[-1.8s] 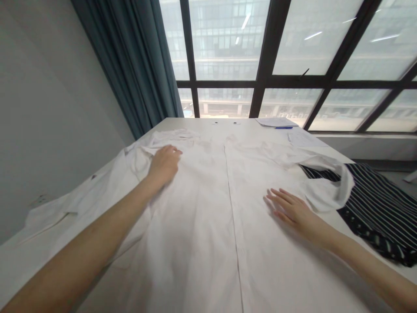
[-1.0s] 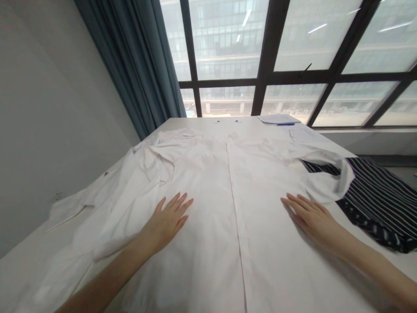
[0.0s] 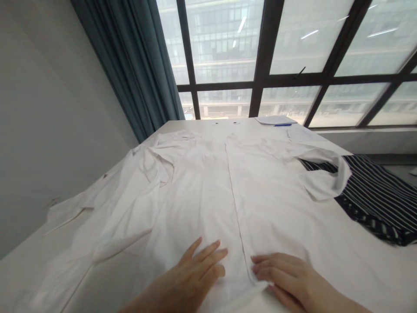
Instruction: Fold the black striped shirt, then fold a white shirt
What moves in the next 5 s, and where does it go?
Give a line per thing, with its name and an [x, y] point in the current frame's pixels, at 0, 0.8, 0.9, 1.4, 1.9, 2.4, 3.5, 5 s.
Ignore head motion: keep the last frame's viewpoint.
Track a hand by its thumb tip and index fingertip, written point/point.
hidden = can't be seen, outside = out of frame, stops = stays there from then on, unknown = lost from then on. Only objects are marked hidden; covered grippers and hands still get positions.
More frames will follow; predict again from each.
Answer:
white button-up shirt: [235, 202] [233, 191] [233, 191] [231, 187] [234, 203] [235, 210] stops
left hand: [203, 307]/[226, 282] [170, 239]/[170, 243] [169, 237]/[169, 242] [165, 203]/[163, 203] [155, 205]/[166, 229] [219, 306]/[236, 276] [232, 218]/[236, 198] [231, 220]/[240, 204]
right hand: [267, 290]/[253, 281] [297, 250]/[282, 249] [297, 244]/[286, 247] [305, 219]/[297, 213] [317, 226]/[321, 247] [276, 305]/[258, 292] outside/[255, 312] [243, 189]/[239, 179]

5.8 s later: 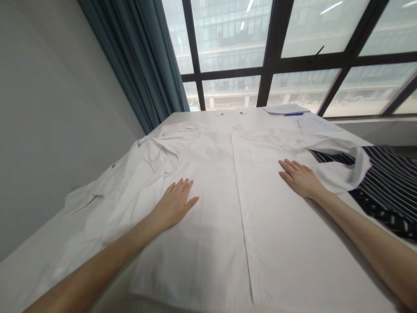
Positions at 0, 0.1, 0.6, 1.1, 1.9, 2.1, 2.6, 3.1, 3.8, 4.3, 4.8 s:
white button-up shirt: [238, 198] [239, 198] [239, 199] [240, 200] [238, 194] [239, 194] [238, 196] [238, 188] [236, 185] [237, 188] [237, 189]
left hand: [198, 197]/[194, 182] [209, 187]/[203, 172] [211, 171]/[207, 160] [198, 173]/[193, 161] [237, 161]/[232, 152] [236, 163]/[231, 153] [230, 161]/[228, 152] [214, 146]/[211, 147] [229, 145]/[228, 143] [231, 146]/[232, 144] [229, 146]/[231, 142]
right hand: [281, 172]/[280, 162] [281, 172]/[281, 162] [282, 172]/[281, 163] [284, 176]/[282, 166] [241, 156]/[238, 150] [256, 150]/[256, 145] [266, 152]/[267, 147] [266, 151]/[266, 149] [243, 133]/[249, 128] [245, 135]/[248, 129] [242, 131]/[244, 130]

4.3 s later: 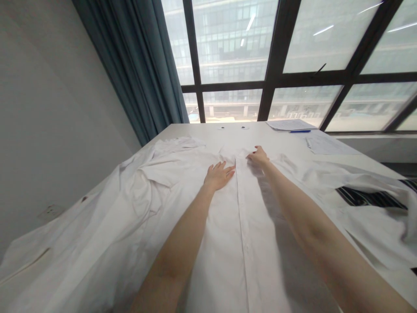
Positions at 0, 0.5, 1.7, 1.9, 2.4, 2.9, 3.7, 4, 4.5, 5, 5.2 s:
left hand: [233, 171]/[234, 166] [231, 171]/[234, 165] [218, 155]/[222, 152] [219, 155]/[214, 147] [212, 155]/[219, 151] [224, 157]/[227, 153] [234, 163]/[232, 152] [235, 164]/[236, 155] [227, 162]/[230, 155] [217, 156]/[220, 154] [220, 160]/[222, 158]
right hand: [249, 155]/[252, 147] [245, 150]/[247, 149] [252, 165]/[249, 158] [256, 157]/[252, 159] [258, 157]/[256, 158] [250, 166]/[249, 163] [250, 168]/[239, 159] [249, 169]/[238, 160] [248, 170]/[238, 162] [246, 169]/[243, 170] [258, 161]/[254, 159]

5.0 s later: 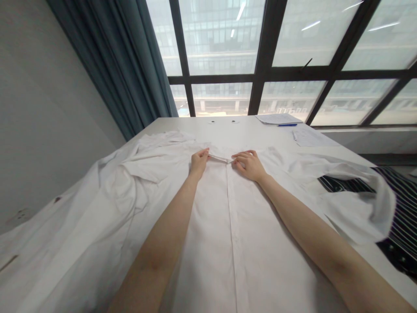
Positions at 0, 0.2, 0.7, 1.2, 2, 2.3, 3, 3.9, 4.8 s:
left hand: [207, 151]/[210, 148] [210, 155]/[212, 153] [205, 155]/[210, 151] [211, 146]/[214, 145] [227, 159]/[221, 151] [211, 153]/[210, 146] [210, 156]/[212, 148] [219, 158]/[220, 151] [221, 158]/[220, 154]
right hand: [236, 162]/[233, 164] [247, 155]/[244, 152] [249, 158]/[243, 151] [248, 156]/[241, 149] [234, 156]/[235, 150] [244, 154]/[246, 146] [247, 155]/[240, 150] [236, 157]/[234, 151] [230, 162]/[229, 157]

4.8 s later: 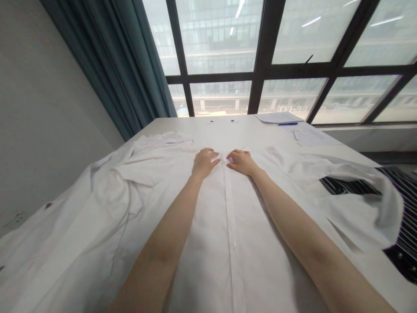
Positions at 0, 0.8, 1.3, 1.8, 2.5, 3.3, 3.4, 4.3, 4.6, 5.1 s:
left hand: [219, 160]/[218, 155] [220, 161]/[223, 161] [220, 161]/[222, 163] [220, 162]/[222, 163] [218, 158]/[219, 159] [216, 162]/[215, 153] [215, 162]/[213, 154] [213, 157]/[208, 149] [211, 156]/[206, 150] [218, 168]/[213, 159]
right hand: [229, 164]/[228, 159] [233, 156]/[230, 156] [231, 156]/[229, 156] [227, 160]/[228, 164] [232, 159]/[229, 160] [233, 162]/[236, 152] [236, 160]/[240, 151] [231, 160]/[235, 151] [252, 156]/[256, 150] [270, 168]/[269, 159]

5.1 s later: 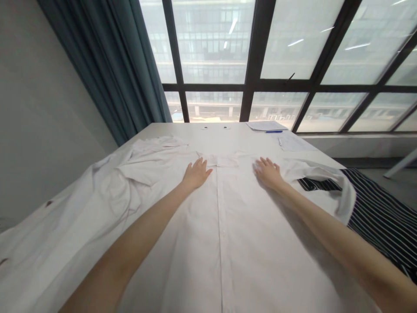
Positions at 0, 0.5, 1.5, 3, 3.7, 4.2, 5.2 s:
white button-up shirt: [220, 219] [222, 228] [223, 246] [221, 265] [220, 253] stops
left hand: [211, 170]/[207, 162] [181, 177]/[178, 168] [173, 240]/[178, 219] outside/[219, 279] [203, 307]/[213, 283] [199, 293]/[198, 286] [202, 292]/[195, 287]
right hand: [257, 170]/[256, 162] [279, 177]/[279, 171] [290, 229]/[282, 211] [344, 166]/[343, 158] [269, 197]/[263, 193] [275, 194]/[272, 187] [275, 197]/[270, 187]

